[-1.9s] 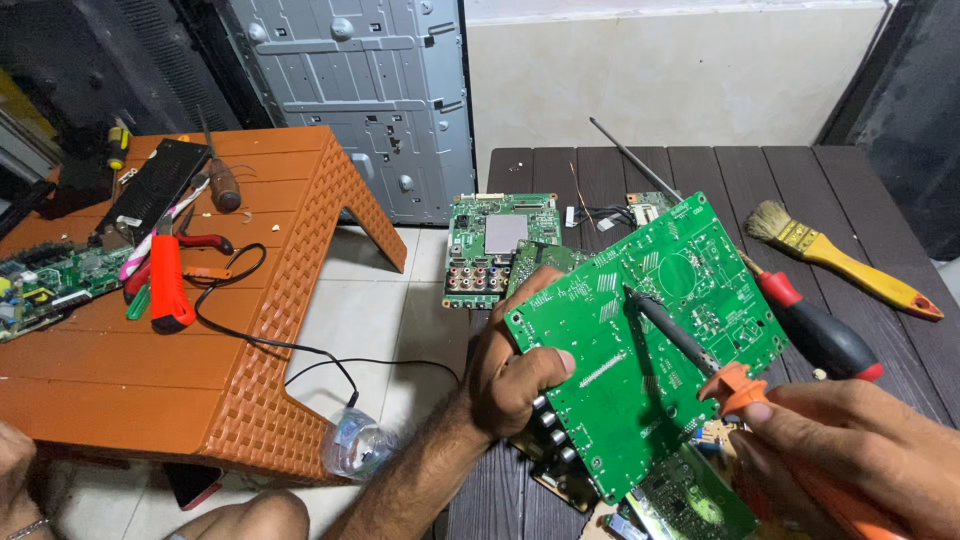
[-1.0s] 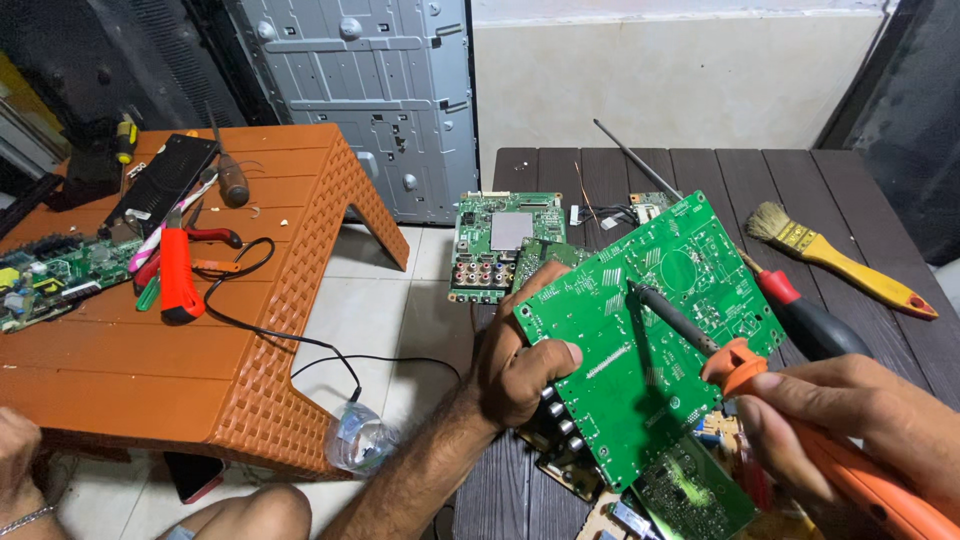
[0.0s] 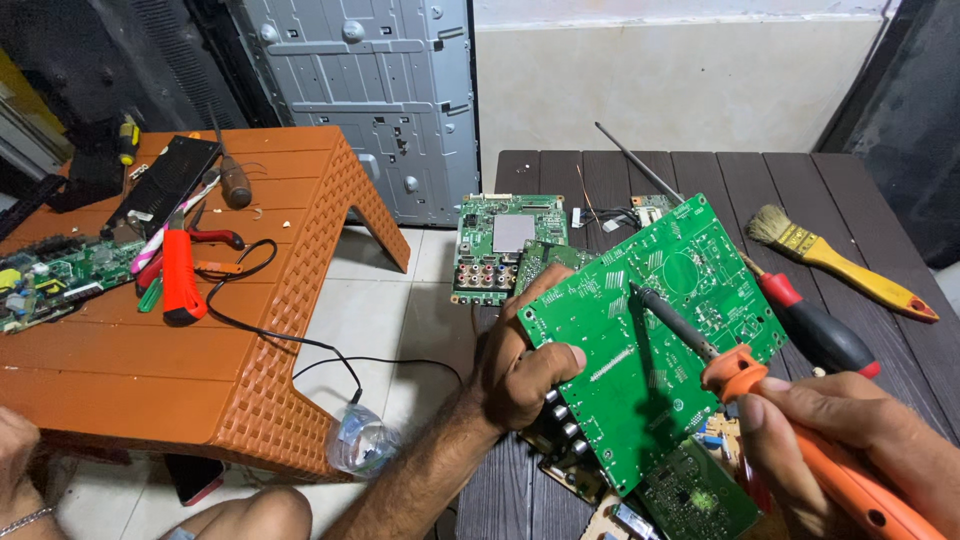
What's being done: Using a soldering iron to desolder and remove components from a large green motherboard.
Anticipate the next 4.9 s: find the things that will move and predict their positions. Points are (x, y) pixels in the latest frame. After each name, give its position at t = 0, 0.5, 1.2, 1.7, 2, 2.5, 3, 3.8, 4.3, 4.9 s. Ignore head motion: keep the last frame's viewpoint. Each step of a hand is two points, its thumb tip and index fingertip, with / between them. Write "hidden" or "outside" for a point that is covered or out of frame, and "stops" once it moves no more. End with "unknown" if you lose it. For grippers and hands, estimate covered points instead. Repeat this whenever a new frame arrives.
orange soldering iron: (737, 375) (732, 376) (730, 375) (729, 373) (732, 372) (732, 372) (731, 375) (861, 323) (809, 262) (786, 264)
left hand: (573, 358)/(570, 331) (577, 357)/(578, 327) (577, 356)/(574, 328) (575, 357)/(572, 331) (575, 356)/(572, 330) (576, 357)/(577, 330) (576, 358)/(576, 332) (574, 360)/(577, 334) (579, 359)/(581, 328) (578, 363)/(589, 323)
right hand: (752, 408)/(760, 395) (759, 386)/(739, 414) (760, 387)/(744, 402) (787, 396)/(779, 379) (766, 451)/(755, 397) (797, 411)/(752, 397) (757, 426)/(781, 397) (857, 337)/(884, 311) (901, 191)/(865, 240) (883, 192)/(841, 242)

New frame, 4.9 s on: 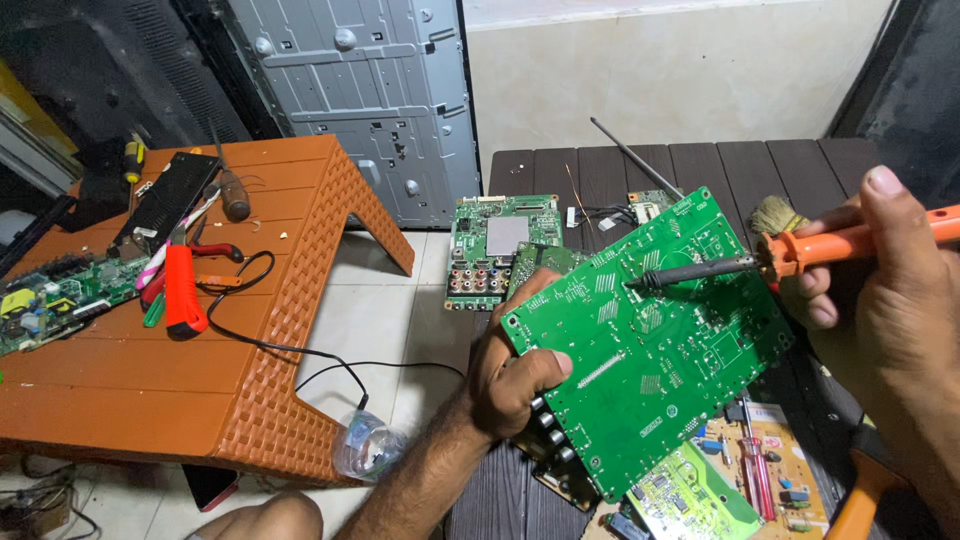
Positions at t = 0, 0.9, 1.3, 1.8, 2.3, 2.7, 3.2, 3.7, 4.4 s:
orange soldering iron: (782, 256) (779, 258) (778, 258) (778, 256) (775, 256) (803, 278) (725, 414) (714, 402) (702, 393)
left hand: (560, 366)/(573, 324) (558, 369)/(557, 337) (558, 368)/(557, 337) (558, 368)/(560, 338) (559, 367)/(556, 341) (559, 362)/(563, 333) (558, 367)/(555, 339) stops
right hand: (879, 177)/(838, 231) (822, 202)/(832, 238) (820, 206)/(839, 244) (816, 206)/(835, 237) (813, 205)/(836, 236) (883, 248)/(852, 264) (727, 469)/(732, 439) (718, 462)/(712, 434) (709, 431)/(690, 459)

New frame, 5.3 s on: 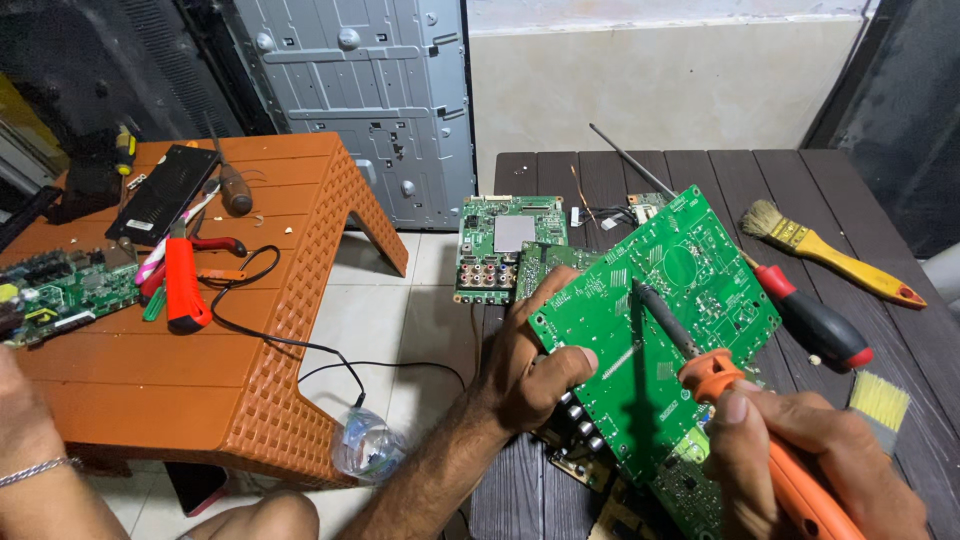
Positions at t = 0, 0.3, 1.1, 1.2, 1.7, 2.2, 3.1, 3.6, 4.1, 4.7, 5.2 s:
orange soldering iron: (713, 376) (710, 378) (716, 376) (714, 376) (719, 372) (725, 382) (740, 360) (739, 361) (767, 323) (762, 189) (748, 189)
right hand: (735, 389)/(735, 419) (739, 397)/(734, 395) (743, 390)/(735, 411) (738, 390)/(733, 417) (724, 399)/(697, 392) (741, 407)/(746, 394) (768, 366)/(723, 379) (777, 362)/(744, 376) (816, 309)/(846, 336) (784, 91)/(799, 139) (761, 96)/(781, 133)

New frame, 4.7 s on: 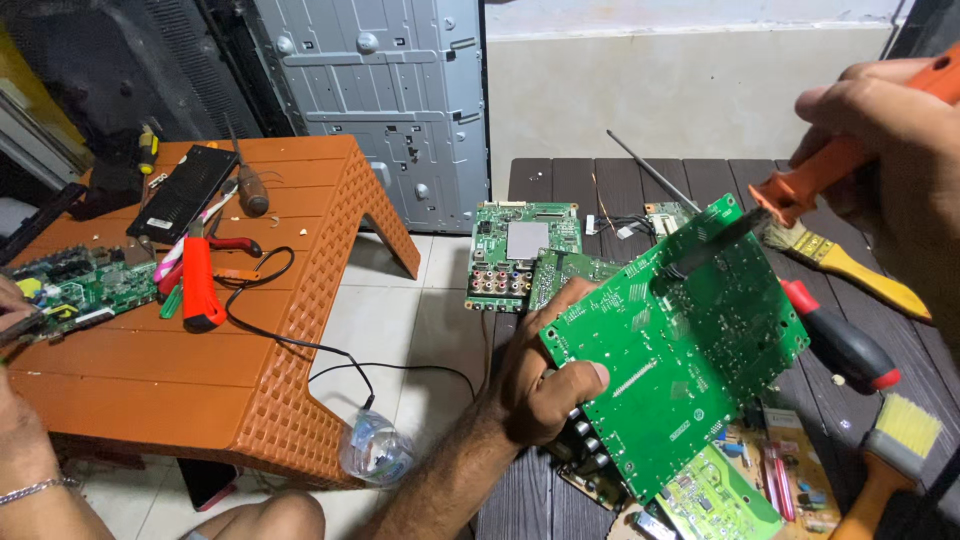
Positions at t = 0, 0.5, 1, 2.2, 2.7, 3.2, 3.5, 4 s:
orange soldering iron: (785, 198) (769, 198) (763, 191) (752, 189) (752, 190) (783, 234) (794, 367) (774, 381)
left hand: (596, 374)/(599, 341) (593, 375)/(612, 327) (593, 376)/(612, 325) (590, 369)/(597, 337) (590, 370)/(593, 341) stops
right hand: (810, 98)/(825, 148) (785, 103)/(805, 141) (775, 91)/(793, 146) (755, 109)/(772, 162) (757, 111)/(766, 161) (816, 152)/(858, 225) (860, 403)/(833, 367) (820, 417)/(809, 386)

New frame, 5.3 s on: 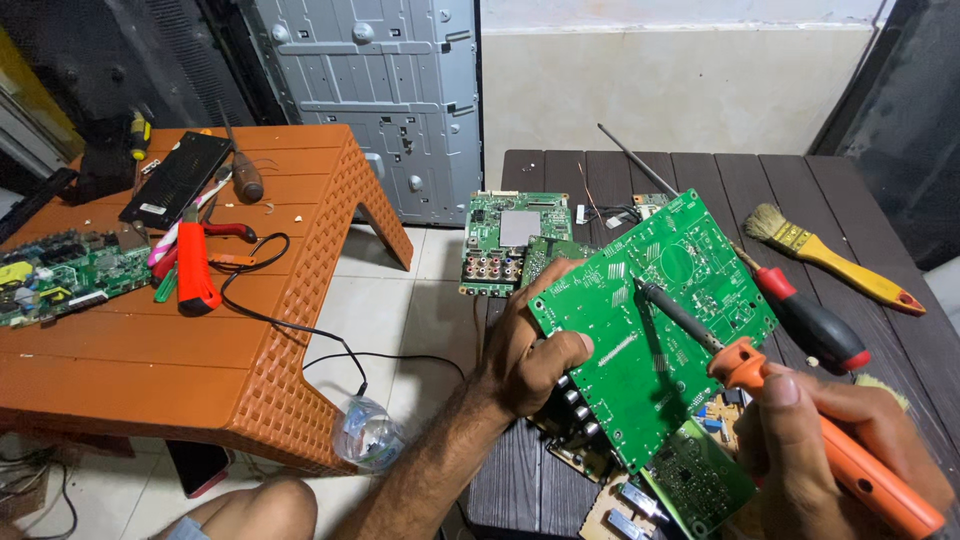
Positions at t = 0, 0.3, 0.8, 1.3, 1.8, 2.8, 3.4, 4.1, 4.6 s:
orange soldering iron: (739, 366) (734, 368) (727, 370) (730, 371) (723, 370) (745, 371) (736, 374) (715, 377) (703, 378)
left hand: (580, 348)/(600, 299) (581, 346)/(590, 311) (579, 345)/(592, 310) (582, 346)/(587, 316) (581, 346)/(586, 314) (583, 345)/(586, 318) (581, 344)/(591, 301) (581, 343)/(596, 310) (582, 343)/(592, 321)
right hand: (775, 373)/(722, 381) (774, 368)/(754, 397) (764, 389)/(758, 385) (771, 383)/(754, 392) (758, 383)/(753, 392) (796, 444)/(766, 374) (762, 400)/(765, 380) (724, 416)/(733, 396) (706, 416)/(718, 396)

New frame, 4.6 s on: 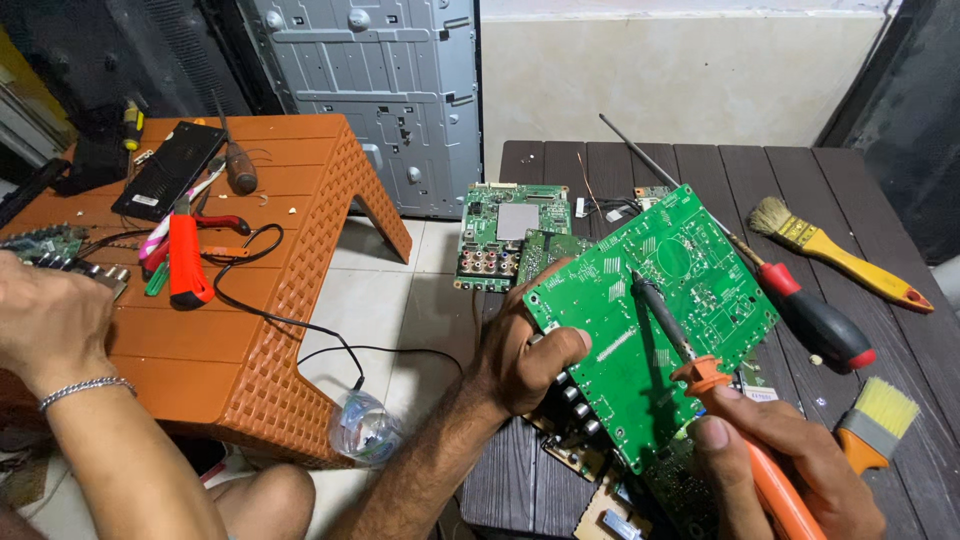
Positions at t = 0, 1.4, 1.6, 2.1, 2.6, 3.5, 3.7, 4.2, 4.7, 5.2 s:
left hand: (578, 341)/(589, 318) (577, 343)/(581, 324) (577, 343)/(580, 326) (577, 343)/(585, 320) (582, 342)/(601, 260) (579, 337)/(579, 216) (580, 338)/(591, 224) (578, 343)/(592, 227) (578, 338)/(599, 229) (578, 341)/(600, 232)
right hand: (705, 417)/(718, 396) (706, 423)/(715, 406) (706, 421)/(715, 407) (707, 422)/(713, 402) (735, 424)/(745, 399) (745, 424)/(761, 400) (744, 426)/(759, 402) (735, 418)/(746, 395) (742, 397)/(744, 389) (738, 395)/(741, 387)

